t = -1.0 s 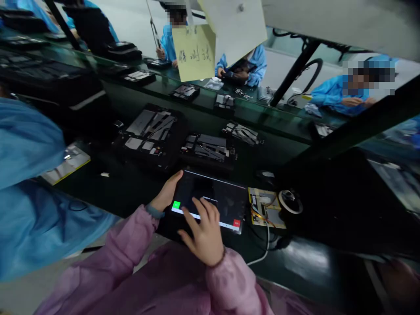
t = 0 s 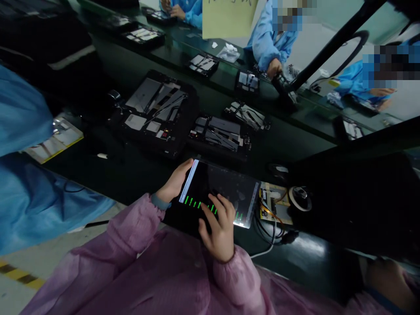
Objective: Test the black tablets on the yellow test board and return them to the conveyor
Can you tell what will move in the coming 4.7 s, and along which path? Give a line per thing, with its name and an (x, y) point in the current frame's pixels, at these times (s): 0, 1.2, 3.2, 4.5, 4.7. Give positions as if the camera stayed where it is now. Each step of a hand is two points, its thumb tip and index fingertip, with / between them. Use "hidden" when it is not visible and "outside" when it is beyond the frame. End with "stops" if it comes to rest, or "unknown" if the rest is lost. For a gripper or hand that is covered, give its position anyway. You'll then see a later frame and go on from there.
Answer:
black tablet: (219, 193) (216, 192) (210, 193) (221, 207) (221, 207)
left hand: (195, 159)/(198, 162) (198, 169)/(196, 163) (192, 163)/(198, 165) (269, 252)/(271, 248) (287, 249)/(290, 245)
right hand: (207, 218)/(203, 205) (324, 305)/(319, 306) (278, 200)/(274, 194) (287, 239)/(281, 233) (288, 241)/(286, 239)

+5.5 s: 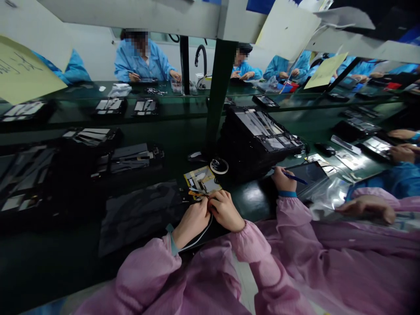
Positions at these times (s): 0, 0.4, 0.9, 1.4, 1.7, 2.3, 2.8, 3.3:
black tablet: (139, 216) (139, 216) (139, 216) (139, 216) (130, 209) (131, 207) (127, 205) (141, 216)
left hand: (204, 209)/(208, 206) (203, 209)/(207, 206) (203, 211)/(207, 209) (174, 196)/(179, 191) (183, 182)/(184, 181) (181, 186)/(182, 188) (177, 181)/(181, 178) (107, 221)/(111, 212)
right hand: (211, 206)/(208, 208) (209, 207)/(207, 208) (207, 212)/(206, 212) (221, 185)/(216, 183) (194, 182)/(193, 183) (187, 188)/(193, 186) (192, 182)/(193, 182) (176, 202)/(176, 192)

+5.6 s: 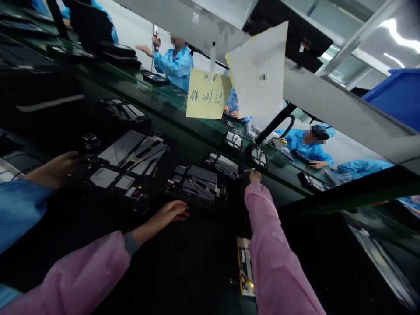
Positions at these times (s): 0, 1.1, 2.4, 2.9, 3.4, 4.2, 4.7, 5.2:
black tablet: (196, 184) (177, 264) (174, 270) outside (177, 287) (174, 279) (173, 274) (173, 274)
left hand: (187, 209)/(187, 207) (159, 311)/outside unknown
right hand: (243, 167)/(246, 164) (214, 239)/(212, 236) (222, 301)/(213, 297) outside (233, 287)/(225, 288) (234, 272)/(228, 267) (257, 281)/(251, 276) (252, 279)/(244, 279)

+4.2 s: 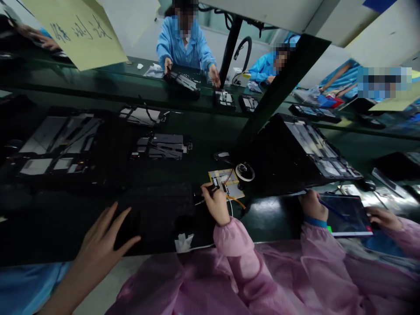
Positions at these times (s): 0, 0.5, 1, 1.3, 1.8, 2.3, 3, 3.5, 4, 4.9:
orange flex cable: (235, 200) (235, 200) (235, 200) (235, 200) (235, 200) (235, 200) (235, 200) (236, 201) (231, 201) (222, 183)
right hand: (205, 189)/(201, 189) (223, 188)/(220, 187) (221, 189)/(217, 192) (221, 184)/(215, 185) (222, 185)/(216, 187) (221, 189)/(214, 187) (240, 185)/(232, 183) (240, 206)/(235, 198) (232, 203)/(226, 201) (217, 183)/(218, 186)

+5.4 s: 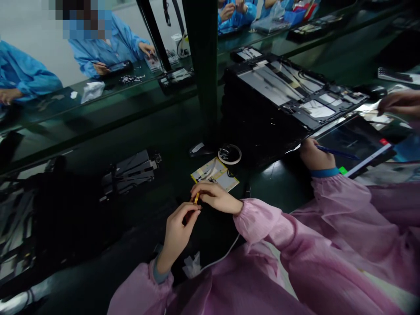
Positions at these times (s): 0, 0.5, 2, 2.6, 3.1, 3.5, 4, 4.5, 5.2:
right hand: (200, 198)/(193, 198) (199, 201)/(198, 205) (201, 204)/(197, 208) (202, 200)/(199, 204) (197, 201)/(196, 204) (198, 204)/(198, 207) (199, 198)/(194, 202) (203, 203)/(193, 206) (200, 205)/(198, 208)

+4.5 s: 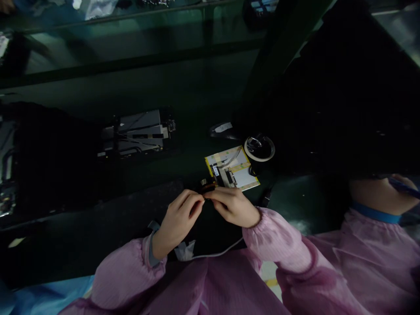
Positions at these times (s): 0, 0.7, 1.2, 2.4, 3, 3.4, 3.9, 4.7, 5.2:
black tablet: (115, 225) (115, 225) (115, 225) (115, 225) (115, 225) (115, 225) (115, 225) (116, 225) (127, 214)
orange flex cable: (208, 189) (209, 190) (209, 190) (208, 190) (209, 192) (219, 202) (219, 197) stops
left hand: (200, 202)/(204, 202) (200, 202)/(203, 203) (200, 201)/(204, 201) (202, 203)/(206, 204) (204, 205)/(206, 207) (208, 211)/(210, 205) (136, 254)/(118, 237) (64, 235)/(78, 211) (93, 195)/(107, 186)
right hand: (215, 199)/(202, 199) (211, 200)/(206, 201) (212, 201)/(209, 204) (211, 202)/(209, 206) (212, 206)/(207, 201) (233, 166)/(227, 159) (235, 165)/(228, 157) (169, 213)/(160, 200) (121, 198)/(116, 185)

